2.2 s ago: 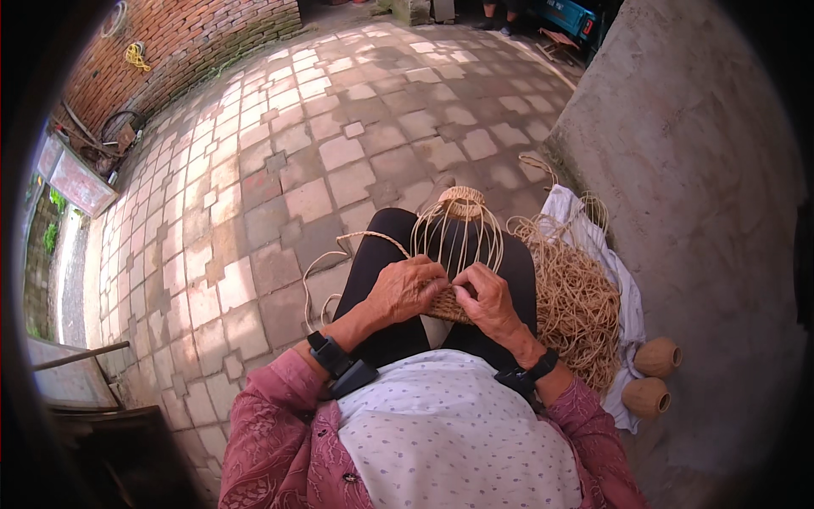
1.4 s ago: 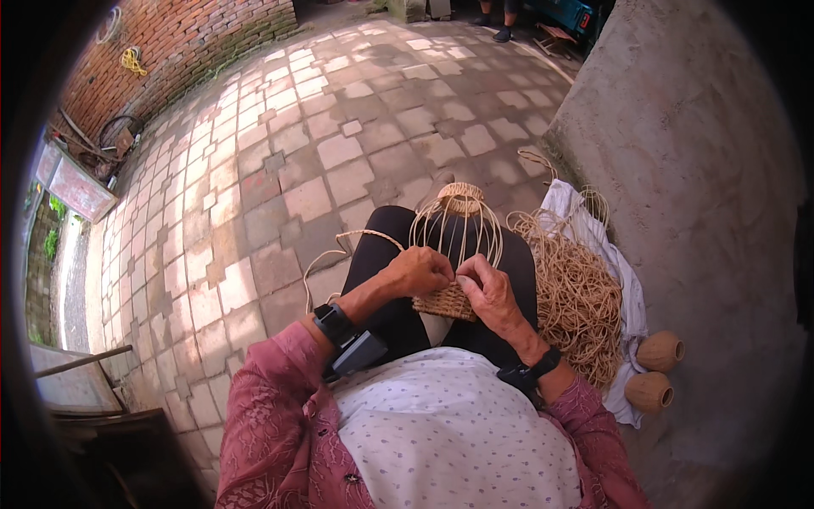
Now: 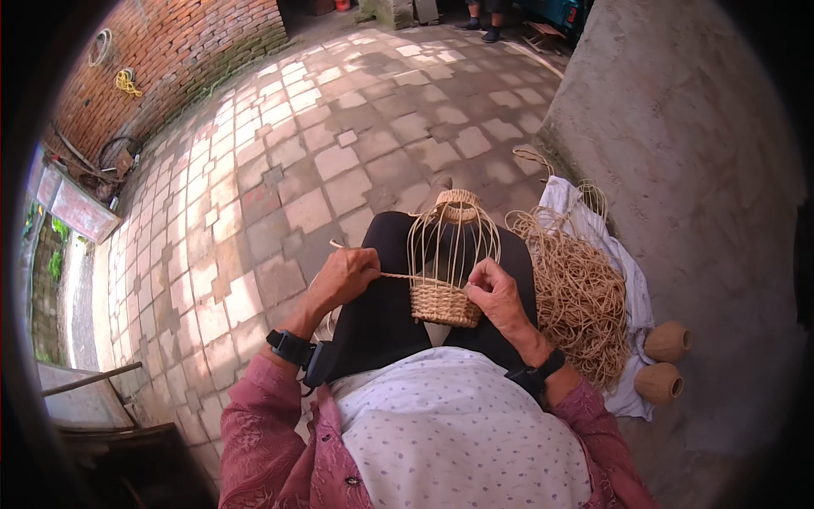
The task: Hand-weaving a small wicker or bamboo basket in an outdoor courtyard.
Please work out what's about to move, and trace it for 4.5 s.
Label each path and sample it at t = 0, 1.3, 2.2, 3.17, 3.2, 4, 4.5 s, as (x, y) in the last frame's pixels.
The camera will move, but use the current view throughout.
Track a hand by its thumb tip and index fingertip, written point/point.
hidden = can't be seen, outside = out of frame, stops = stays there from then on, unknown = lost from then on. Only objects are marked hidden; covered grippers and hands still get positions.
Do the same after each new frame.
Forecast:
twisted straw weaving strand: (385, 274) (379, 226) (421, 235) (453, 235) (453, 235) (460, 229) (423, 216)
left hand: (379, 273)/(375, 272) (413, 275)/(409, 280) (409, 269)/(404, 265) (431, 273)/(428, 267) (432, 274)/(428, 268) (443, 258)/(447, 238) (430, 244)/(425, 250)
right hand: (468, 285)/(474, 281) (488, 291)/(486, 288) (493, 294)/(493, 288) (473, 267)/(490, 249) (468, 268)/(488, 245) (461, 273)/(478, 241) (468, 274)/(481, 244)

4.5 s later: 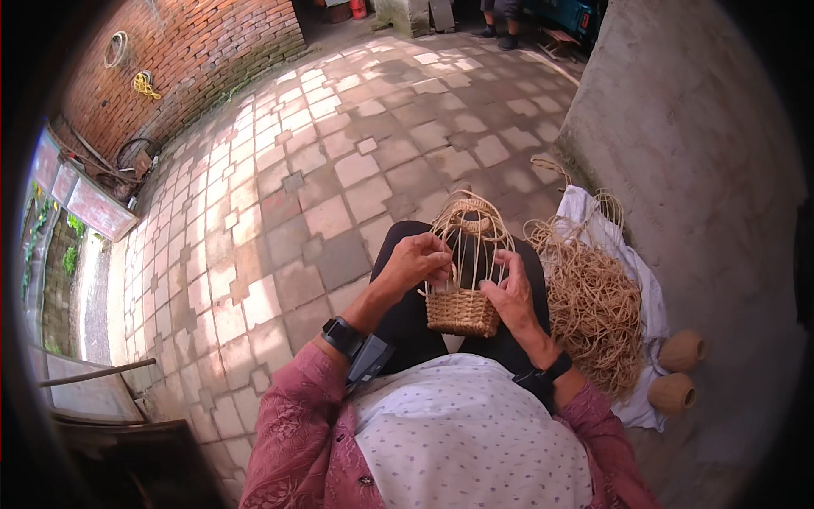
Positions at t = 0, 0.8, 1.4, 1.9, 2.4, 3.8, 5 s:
partly woven wicker basket: (467, 267) (468, 268) (472, 266) (472, 264) (482, 261) stops
twisted straw weaving strand: (443, 225) (404, 269) (458, 261) (450, 223) (452, 229) (394, 244) (368, 274)
left hand: (449, 253)/(444, 259) (375, 275)/(371, 258) (436, 262)/(435, 259) (440, 238)/(445, 247) (446, 259)/(449, 243) (435, 265)/(433, 259) (364, 251)/(367, 244)
right hand: (486, 283)/(499, 254) (490, 284)/(504, 254) (499, 286)/(510, 258) (507, 288)/(510, 264) (517, 286)/(519, 266) (509, 288)/(516, 264) (509, 292)/(515, 263)

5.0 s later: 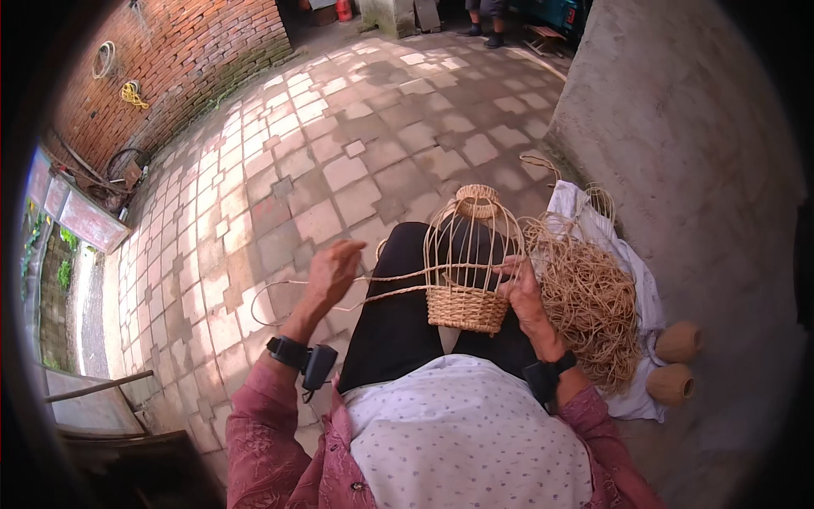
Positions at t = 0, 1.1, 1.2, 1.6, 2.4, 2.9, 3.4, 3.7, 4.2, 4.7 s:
twisted straw weaving strand: (357, 279) (305, 348) (300, 348) (307, 337) (268, 349) stops
left hand: (352, 256)/(355, 248) (428, 293)/(425, 285) (426, 277)/(421, 272) (438, 270)/(438, 260) (445, 281)/(454, 274) (449, 276)/(470, 248) (449, 274)/(478, 232) (461, 265)/(478, 225) (457, 268)/(469, 245) (447, 280)/(451, 270)

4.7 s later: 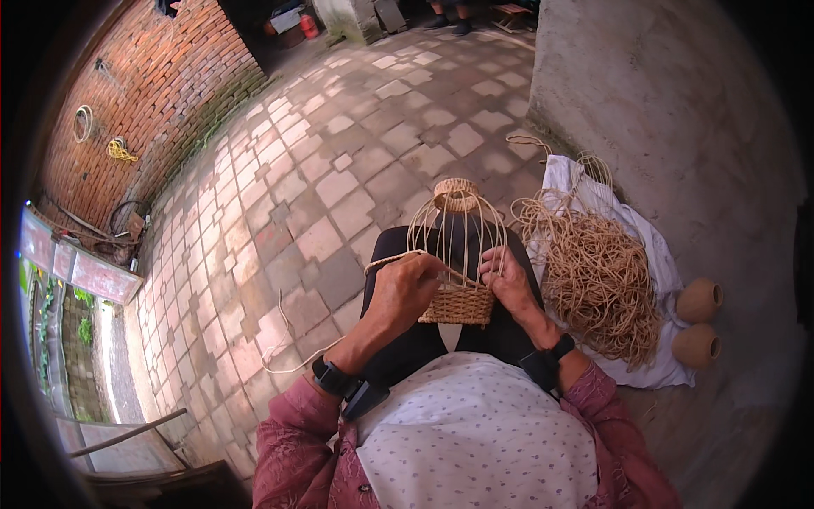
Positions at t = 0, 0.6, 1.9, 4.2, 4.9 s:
partly woven wicker basket: (457, 253) (449, 255) (433, 268) (438, 259) (438, 259)
twisted straw weaving strand: hidden hidden (518, 258) (418, 252) (428, 271)
left hand: (435, 280)/(437, 269) (420, 291)/(422, 291) (427, 294)/(421, 302) (288, 265)/(290, 267) (404, 280)/(410, 275)
right hand: (485, 274)/(486, 257) (486, 261)/(502, 243) (540, 267)/(540, 270) (570, 251)/(565, 256) (456, 272)/(455, 265)

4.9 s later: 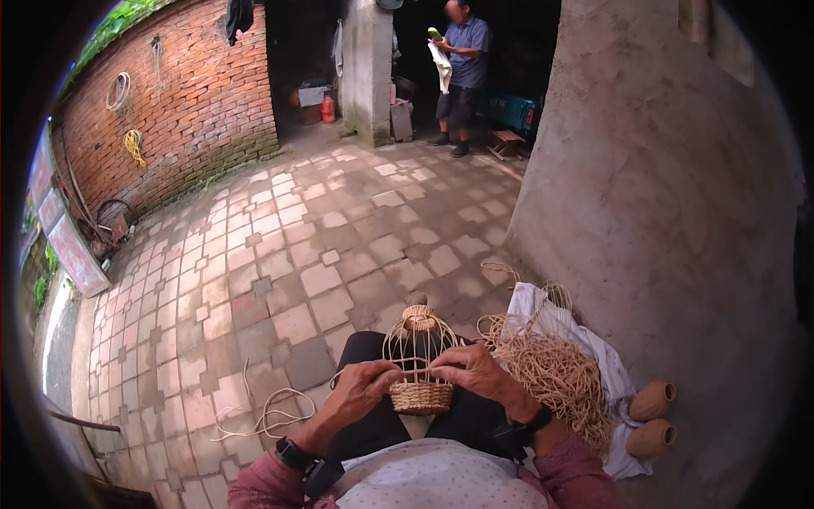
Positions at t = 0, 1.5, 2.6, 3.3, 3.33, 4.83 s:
twisted straw weaving strand: (413, 370) (349, 387) (350, 367) (348, 367) (348, 367) (361, 364)
left hand: (394, 374)/(397, 371) (407, 424)/(408, 421) (400, 376)/(396, 375) (404, 376)/(408, 379) (404, 376)/(407, 379) (417, 376)/(418, 371)
right hand: (437, 374)/(435, 369) (437, 344)/(448, 324) (466, 353)/(468, 342) (414, 373)/(418, 369) (414, 373)/(418, 369) (435, 376)/(433, 368)

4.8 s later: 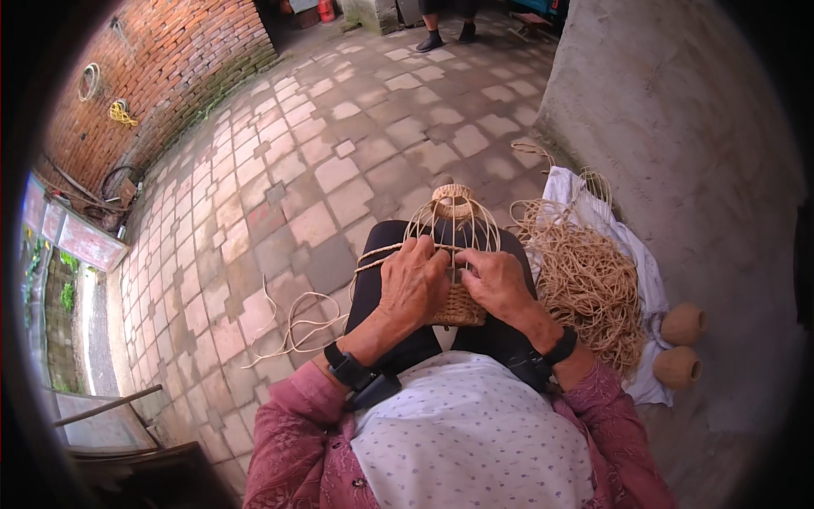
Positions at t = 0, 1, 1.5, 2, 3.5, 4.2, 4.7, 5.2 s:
twisted straw weaving strand: (373, 263) (478, 278) (487, 258) (453, 246) (442, 276) (451, 278) (456, 282) (460, 282)
left hand: (440, 272)/(441, 267) (427, 275)/(427, 255) (464, 277)/(458, 274) (441, 275)/(436, 273) (425, 289)/(417, 288) (443, 281)/(446, 274) (447, 290)/(448, 284) (451, 284)/(451, 276)
right hand: (462, 272)/(460, 262) (523, 284)/(528, 288) (515, 244)/(510, 245) (462, 246)/(463, 249) (461, 276)/(461, 272) (459, 287)/(463, 282) (461, 289)/(467, 282) (475, 290)/(474, 285)

